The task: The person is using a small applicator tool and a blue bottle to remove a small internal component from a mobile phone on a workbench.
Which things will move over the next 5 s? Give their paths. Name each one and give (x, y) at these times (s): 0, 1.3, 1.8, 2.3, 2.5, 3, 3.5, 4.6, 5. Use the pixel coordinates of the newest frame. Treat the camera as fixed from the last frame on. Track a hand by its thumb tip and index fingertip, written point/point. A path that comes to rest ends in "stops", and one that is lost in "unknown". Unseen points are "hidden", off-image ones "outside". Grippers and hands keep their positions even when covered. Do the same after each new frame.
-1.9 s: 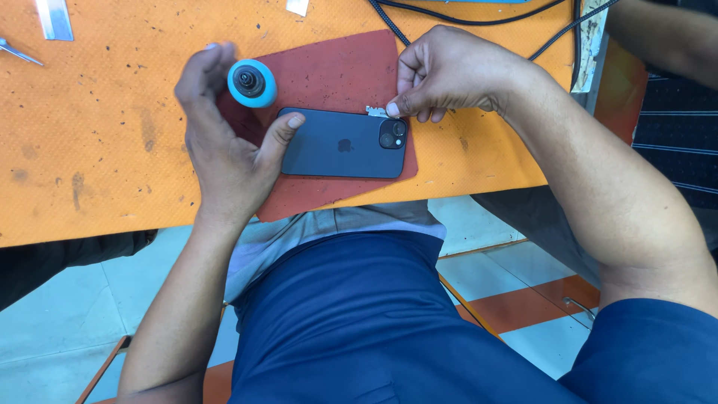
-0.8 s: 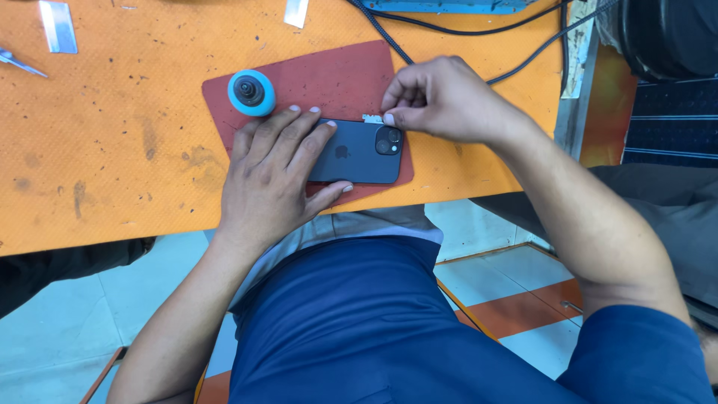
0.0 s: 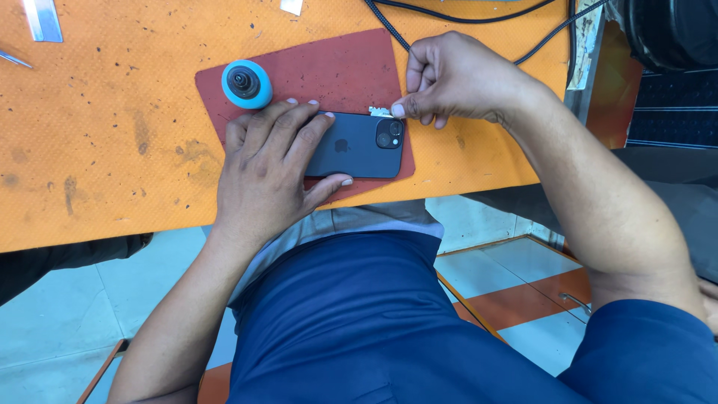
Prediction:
dark blue iPhone: (339, 145) (336, 148) (336, 149) (340, 145) (340, 145) (345, 147) (345, 147) (352, 125) (353, 126)
small half razor blade: (381, 111) (380, 111) (381, 110) (375, 102) (375, 102) (374, 103) (375, 104) (398, 109) (396, 113)
right hand: (394, 111)/(415, 92) (396, 115)/(395, 108) (395, 111)/(392, 112) (388, 103)/(387, 102) (389, 106)/(390, 103) (386, 103)/(396, 91) (388, 109)/(394, 98) (408, 118)/(408, 105) (405, 123)/(405, 114)

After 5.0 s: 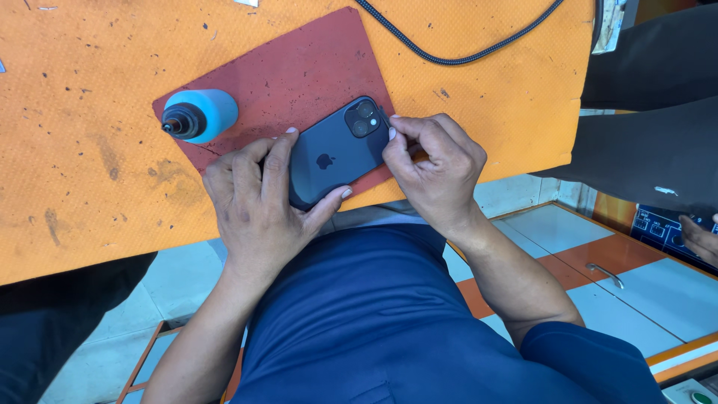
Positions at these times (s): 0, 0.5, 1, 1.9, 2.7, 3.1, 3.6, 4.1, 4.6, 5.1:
dark blue iPhone: (326, 159) (327, 159) (327, 163) (350, 189) stops
blue squeeze bottle with black nozzle: (200, 116) (200, 116) (200, 116) (200, 116) (321, 113) (326, 116) (308, 135) (315, 142) (330, 124) (313, 133)
left hand: (343, 191)/(290, 134) (344, 191)/(291, 132) (345, 194)/(293, 134) (291, 170)/(199, 137) (305, 127)/(327, 85) (313, 130)/(336, 90) (338, 152)/(315, 104) (338, 157)/(325, 110) (335, 133)/(354, 97) (329, 151)/(320, 106)
right hand: (396, 128)/(396, 119) (393, 132)/(393, 121) (394, 129)/(388, 115) (394, 113)/(394, 103) (392, 112)/(392, 105) (391, 110)/(392, 106) (395, 113)/(396, 108) (395, 115)/(400, 108) stops

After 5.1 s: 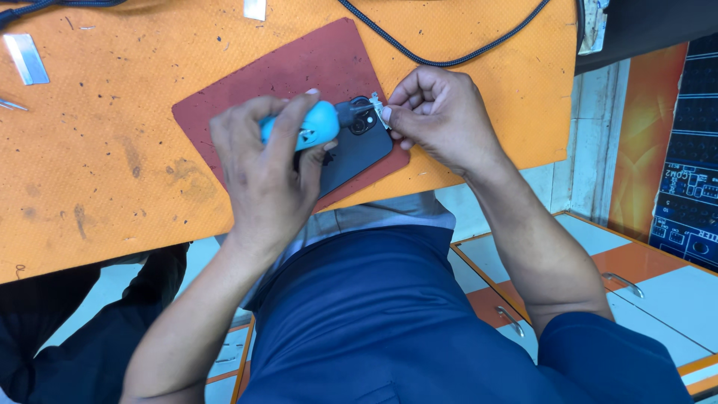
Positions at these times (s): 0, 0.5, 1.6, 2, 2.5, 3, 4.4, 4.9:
dark blue iPhone: (338, 157) (338, 157) (308, 154) (308, 156) (309, 157) (312, 158) (313, 162) (306, 161)
blue squeeze bottle with black nozzle: (306, 126) (290, 134) (251, 124) stops
left hand: (323, 144)/(311, 99) (323, 145)/(281, 112) (337, 186)/(289, 139) (335, 188)/(287, 141) (337, 190)/(288, 143) stops
right hand: (387, 109)/(394, 102) (385, 111)/(392, 108) (389, 122)/(384, 105) (390, 122)/(383, 105) (391, 119)/(403, 117) (391, 118)/(407, 120) (392, 120)/(408, 121) (395, 123)/(396, 120)

